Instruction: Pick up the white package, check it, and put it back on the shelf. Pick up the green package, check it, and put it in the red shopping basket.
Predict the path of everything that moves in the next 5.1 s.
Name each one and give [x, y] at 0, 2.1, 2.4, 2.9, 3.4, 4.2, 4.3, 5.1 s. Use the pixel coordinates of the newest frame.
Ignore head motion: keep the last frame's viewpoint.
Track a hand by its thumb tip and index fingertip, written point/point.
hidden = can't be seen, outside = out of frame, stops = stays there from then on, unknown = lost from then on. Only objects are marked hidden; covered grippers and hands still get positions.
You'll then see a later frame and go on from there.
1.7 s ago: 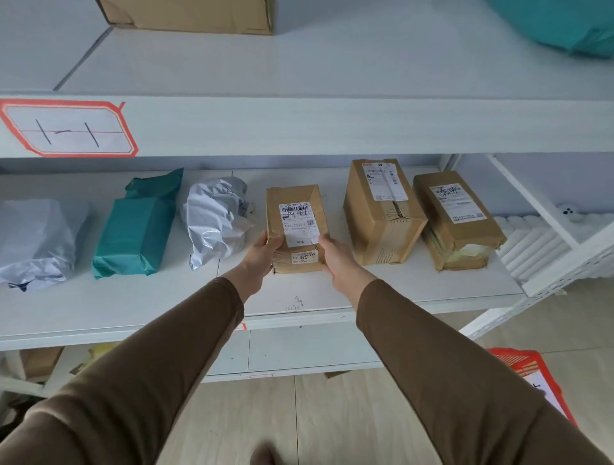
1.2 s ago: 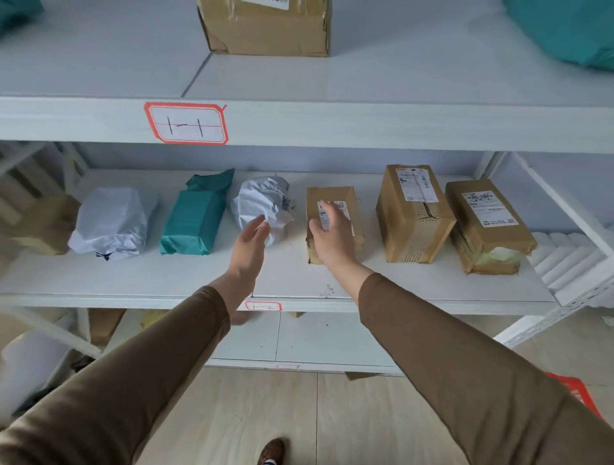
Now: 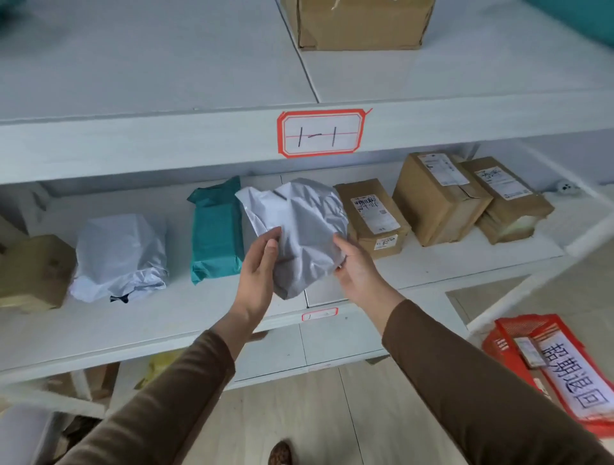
crumpled white plastic package: [297, 233] [310, 286] [302, 253] [294, 227] stops
long green plastic package: [217, 231] [217, 231] [217, 231] [217, 231] [217, 231] [204, 228] [209, 230] [240, 290]
left hand: [273, 240]/[281, 230] [250, 287]/[270, 292] [281, 261]/[276, 262] [287, 241]/[270, 231] [228, 228]/[208, 212] [198, 243]/[193, 243] [194, 250]/[192, 250] [225, 333]/[212, 274]
right hand: [330, 236]/[326, 231] [339, 276]/[320, 283] [306, 244]/[307, 250] [310, 236]/[307, 233] [254, 222]/[255, 199] [212, 239]/[224, 229] [219, 244]/[230, 237] [313, 260]/[261, 295]

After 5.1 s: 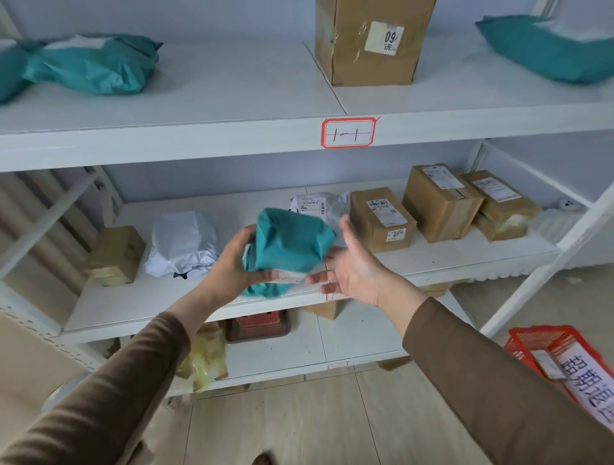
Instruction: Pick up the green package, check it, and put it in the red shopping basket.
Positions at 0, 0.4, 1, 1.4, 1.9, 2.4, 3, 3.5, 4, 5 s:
long green plastic package: [286, 249] [275, 282] [314, 288] [346, 283] [308, 252] [397, 249] [597, 285] outside outside outside
left hand: [277, 275]/[269, 233] [240, 244]/[267, 249] [287, 249]/[257, 241] [302, 306]/[297, 250] [299, 275]/[296, 269] [380, 279]/[366, 267] [537, 316]/[515, 302] outside outside outside
right hand: [341, 218]/[303, 248] [301, 242]/[286, 235] [311, 255]/[307, 240] [313, 290]/[294, 264] [327, 261]/[341, 245] [395, 275]/[395, 270] [569, 321]/[563, 326] outside outside outside

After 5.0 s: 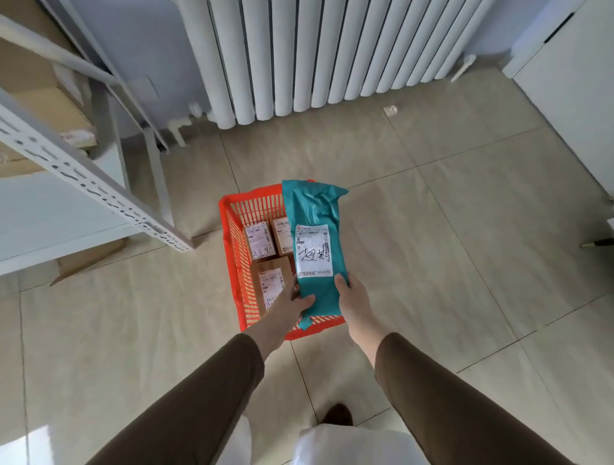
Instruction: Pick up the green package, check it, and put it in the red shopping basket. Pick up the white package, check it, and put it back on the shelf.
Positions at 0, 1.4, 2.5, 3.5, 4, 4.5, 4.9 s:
long green plastic package: [316, 249] [303, 262] [301, 253] stops
left hand: [314, 296]/[304, 273] [306, 297]/[297, 273] [289, 293]/[280, 267] unknown
right hand: [339, 274]/[333, 271] [317, 289]/[318, 268] [311, 280]/[315, 261] unknown

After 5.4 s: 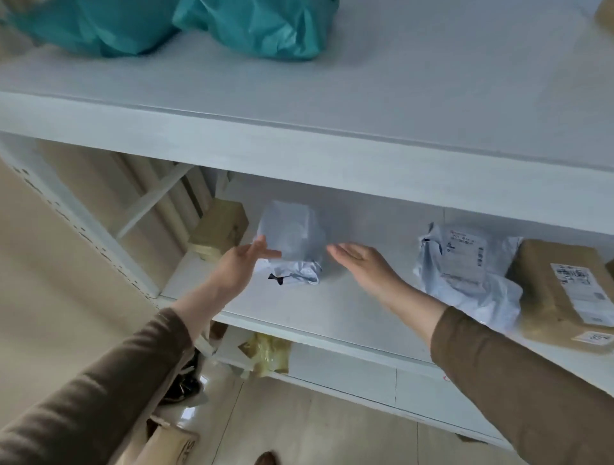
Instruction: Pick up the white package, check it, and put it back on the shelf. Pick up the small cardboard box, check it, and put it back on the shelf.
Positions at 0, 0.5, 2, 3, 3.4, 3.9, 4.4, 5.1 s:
boxy white plastic package: [291, 241] [286, 243] [302, 426] [315, 323] [317, 250] [305, 238] stops
small cardboard box with yellowish tape: [219, 229] [219, 229] [219, 229] [219, 229] [219, 229] [219, 229] [219, 229] [225, 341]
left hand: [267, 234]/[279, 254] [276, 240]/[260, 237] [244, 411]/[264, 430] [301, 348]/[282, 328] [305, 259]/[295, 257] [283, 241]/[265, 230] [213, 236]/[211, 233] [197, 388]/[199, 357]
right hand: [330, 248]/[324, 251] [298, 249]/[320, 239] [406, 437]/[337, 411] [348, 352]/[356, 355] [334, 277]/[338, 273] [311, 254]/[328, 253] [207, 243]/[225, 237] [213, 401]/[245, 378]

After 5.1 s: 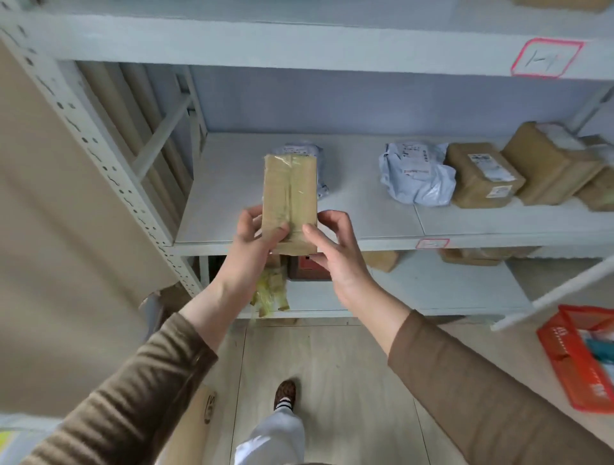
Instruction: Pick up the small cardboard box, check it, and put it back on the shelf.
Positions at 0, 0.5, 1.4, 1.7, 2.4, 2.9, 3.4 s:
small cardboard box with yellowish tape: [290, 203] [350, 265] [338, 269] [341, 269] [292, 236] [227, 188] [221, 175]
left hand: [285, 227]/[276, 214] [344, 313]/[318, 273] [309, 310]/[287, 237] [329, 310]/[314, 237] [294, 242]/[296, 242] [222, 204]/[223, 200] [212, 183]/[214, 178]
right hand: [302, 225]/[314, 216] [382, 316]/[378, 285] [353, 319]/[376, 268] [361, 310]/[372, 251] [308, 255]/[314, 234] [233, 197]/[240, 201] [229, 185]/[228, 189]

